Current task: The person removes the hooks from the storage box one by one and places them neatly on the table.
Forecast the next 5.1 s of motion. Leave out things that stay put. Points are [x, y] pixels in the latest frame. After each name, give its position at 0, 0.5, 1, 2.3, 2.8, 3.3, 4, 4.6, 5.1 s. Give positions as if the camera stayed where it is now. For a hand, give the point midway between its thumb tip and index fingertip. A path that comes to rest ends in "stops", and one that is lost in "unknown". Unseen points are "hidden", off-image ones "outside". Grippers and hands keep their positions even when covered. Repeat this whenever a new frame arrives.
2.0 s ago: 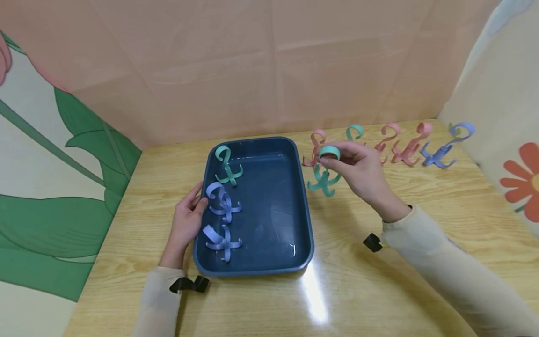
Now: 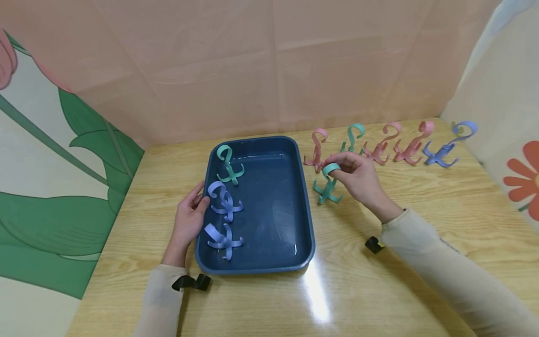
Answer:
right hand: [338, 167] [339, 168] [342, 166] [275, 197] [236, 220] [221, 225] [217, 231] [217, 234] [220, 234]

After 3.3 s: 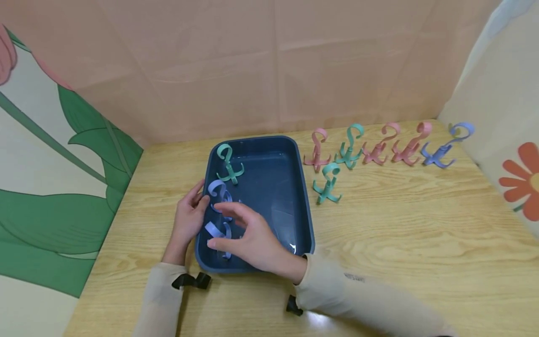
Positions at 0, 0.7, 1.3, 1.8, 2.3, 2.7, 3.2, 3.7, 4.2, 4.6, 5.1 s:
blue plastic hook: [220, 236] [220, 236] [220, 238] [221, 240] [220, 242] [221, 243] [221, 245] [221, 246] [221, 247] [222, 247] [226, 244]
right hand: [222, 223] [217, 229] [218, 233] [220, 233] [219, 237] [217, 240] [217, 240] [217, 241] [217, 240] [220, 238] [224, 233]

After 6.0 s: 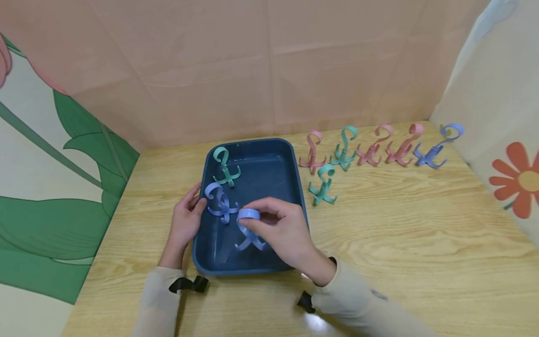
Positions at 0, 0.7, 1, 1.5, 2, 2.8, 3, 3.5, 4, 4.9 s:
blue plastic hook: [250, 232] [281, 218] [297, 210] [328, 197] [353, 192] [361, 187] [359, 185] stops
right hand: [252, 217] [290, 203] [311, 196] [352, 182] [379, 174] [382, 169] [381, 167] [375, 166] [373, 166] [373, 170]

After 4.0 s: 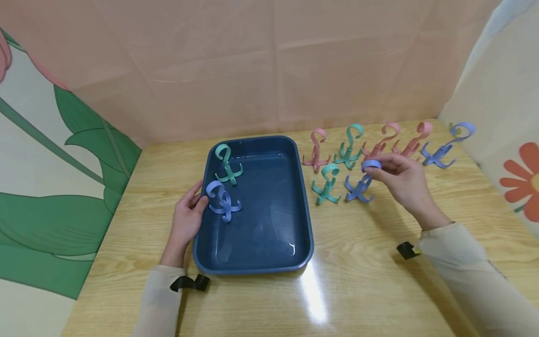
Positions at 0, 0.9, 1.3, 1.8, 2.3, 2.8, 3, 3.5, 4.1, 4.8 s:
right hand: [379, 166] [379, 170] [379, 173] [381, 164] [373, 152] [350, 153] [335, 156] [301, 155] [261, 162] [234, 171]

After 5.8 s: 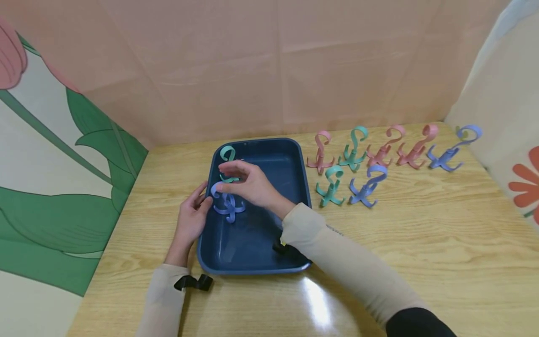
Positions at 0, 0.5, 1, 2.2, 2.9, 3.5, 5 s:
blue plastic hook: [228, 202] [228, 202] [229, 203] [230, 205] [230, 205] [233, 202] [249, 197]
right hand: [228, 176] [226, 184] [225, 191] [225, 194] [227, 191] [228, 188] [247, 181]

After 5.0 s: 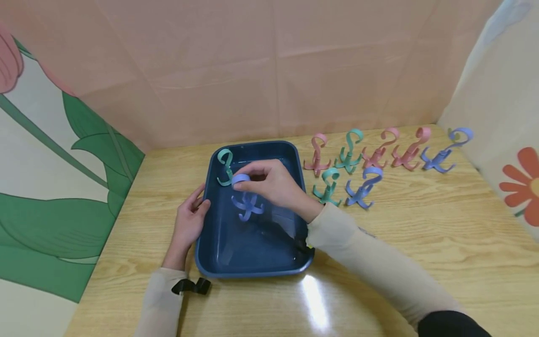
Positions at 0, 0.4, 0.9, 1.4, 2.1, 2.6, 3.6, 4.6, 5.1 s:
blue plastic hook: [247, 199] [260, 201] [278, 200] [309, 198] [369, 201] [391, 197] [407, 188] [399, 186] [398, 186]
right hand: [245, 183] [260, 183] [282, 181] [320, 180] [389, 183] [413, 178] [429, 171] [422, 169] [422, 169]

